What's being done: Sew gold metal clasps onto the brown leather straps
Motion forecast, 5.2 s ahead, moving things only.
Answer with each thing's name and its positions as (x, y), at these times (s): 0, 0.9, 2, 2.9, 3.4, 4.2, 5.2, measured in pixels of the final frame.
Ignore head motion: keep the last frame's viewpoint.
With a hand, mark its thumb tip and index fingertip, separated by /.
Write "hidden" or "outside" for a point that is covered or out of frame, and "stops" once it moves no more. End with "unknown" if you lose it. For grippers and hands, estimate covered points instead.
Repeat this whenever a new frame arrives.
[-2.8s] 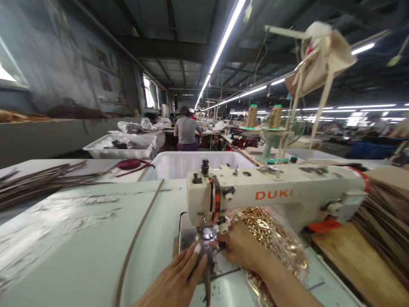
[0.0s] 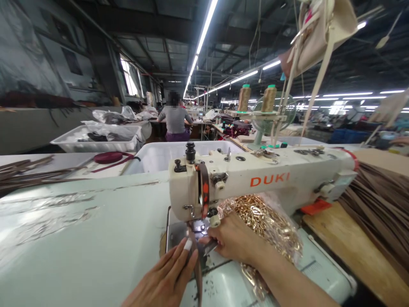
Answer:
brown leather strap with gold clasp: (198, 275) (198, 286) (198, 290) (191, 241) (187, 227) (150, 204) (156, 205)
left hand: (177, 288)/(202, 251) outside/(200, 257) outside/(199, 252) (193, 246)/(201, 242) (191, 232)/(197, 222) (176, 247)/(190, 231) outside/(199, 244)

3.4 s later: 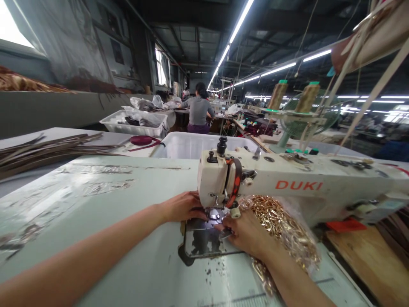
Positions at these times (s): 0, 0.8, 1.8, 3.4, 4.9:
brown leather strap with gold clasp: (206, 213) (177, 186) (182, 188) hidden hidden
left hand: (209, 218)/(215, 211) (195, 227)/(208, 217) (209, 298)/(215, 230) unknown

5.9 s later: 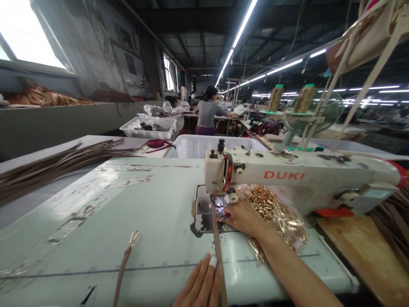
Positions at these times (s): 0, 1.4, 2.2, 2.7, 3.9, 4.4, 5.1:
brown leather strap with gold clasp: hidden (206, 224) (212, 228) (217, 231) (213, 216) (212, 207) (211, 202)
right hand: (219, 219)/(228, 219) (219, 219)/(229, 220) (219, 221)/(228, 219) (220, 221)/(227, 220) (224, 219)/(228, 220) (228, 219)/(228, 220) (222, 216)/(227, 219)

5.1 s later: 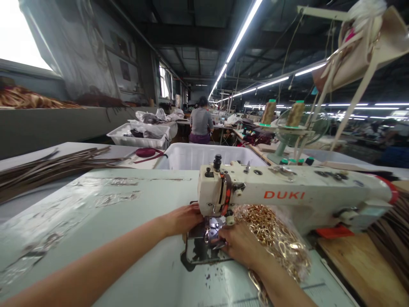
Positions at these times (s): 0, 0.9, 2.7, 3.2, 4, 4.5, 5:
brown leather strap with gold clasp: (206, 223) (149, 270) hidden hidden hidden hidden hidden
brown leather strap: hidden hidden outside outside (90, 202) (69, 216) (48, 199)
dark thread snips: (219, 245) outside hidden hidden outside hidden hidden
left hand: (204, 223)/(209, 223) outside unknown
right hand: (218, 242)/(224, 245) outside/(190, 302) outside unknown

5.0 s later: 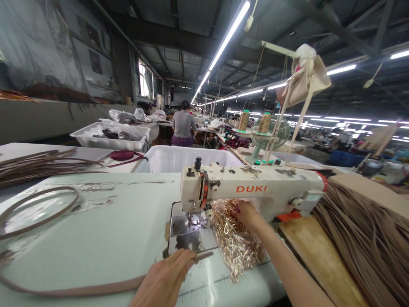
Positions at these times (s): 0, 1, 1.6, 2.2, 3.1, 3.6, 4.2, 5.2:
brown leather strap: (19, 203) outside outside outside outside outside outside (57, 218)
gold metal clasp: hidden (201, 248) (196, 252) (195, 251) (187, 291) (183, 284) (189, 239) (190, 232)
dark thread snips: hidden (222, 262) (213, 272) (214, 269) (210, 277) (205, 285) (195, 237) hidden
left hand: (190, 263)/(199, 261) (187, 266)/(193, 263) (184, 271)/(190, 262) (182, 273)/(188, 263) (170, 293)/(173, 300) (175, 286)/(180, 283) (182, 241)/(185, 243) (184, 231)/(188, 230)
right hand: (236, 211)/(236, 213) (210, 253)/(207, 255) (203, 261)/(200, 261) (204, 262)/(198, 252) (194, 284)/(187, 292) (185, 288)/(187, 294) (189, 243)/(193, 244) (198, 231)/(191, 233)

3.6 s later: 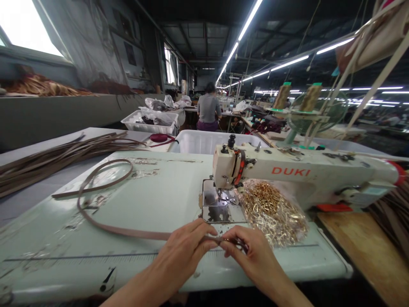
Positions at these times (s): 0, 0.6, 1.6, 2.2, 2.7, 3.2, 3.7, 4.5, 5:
brown leather strap: (81, 192) (92, 181) (128, 177) (139, 168) (144, 168) (147, 168) (143, 171) (139, 169) (128, 196)
gold metal clasp: (220, 240) (220, 210) (221, 204) (220, 205) (220, 206) (220, 203) (218, 204) (222, 200) (224, 197)
dark thread snips: (240, 246) (226, 209) hidden hidden hidden hidden (225, 198) (225, 212) hidden
left hand: (214, 240)/(218, 239) (215, 210)/(217, 212) (216, 202)/(219, 202) (216, 198)/(221, 199) (216, 199)/(222, 200) (216, 198)/(222, 198) (217, 192)/(222, 190) (214, 194)/(217, 195) (216, 198)/(220, 197)
right hand: (223, 243)/(224, 248) (221, 213)/(224, 214) (228, 205)/(221, 206) (227, 203)/(221, 202) (235, 202)/(233, 204) (238, 198)/(233, 199) (222, 202)/(224, 194) (231, 204)/(223, 201) (232, 197)/(225, 196)

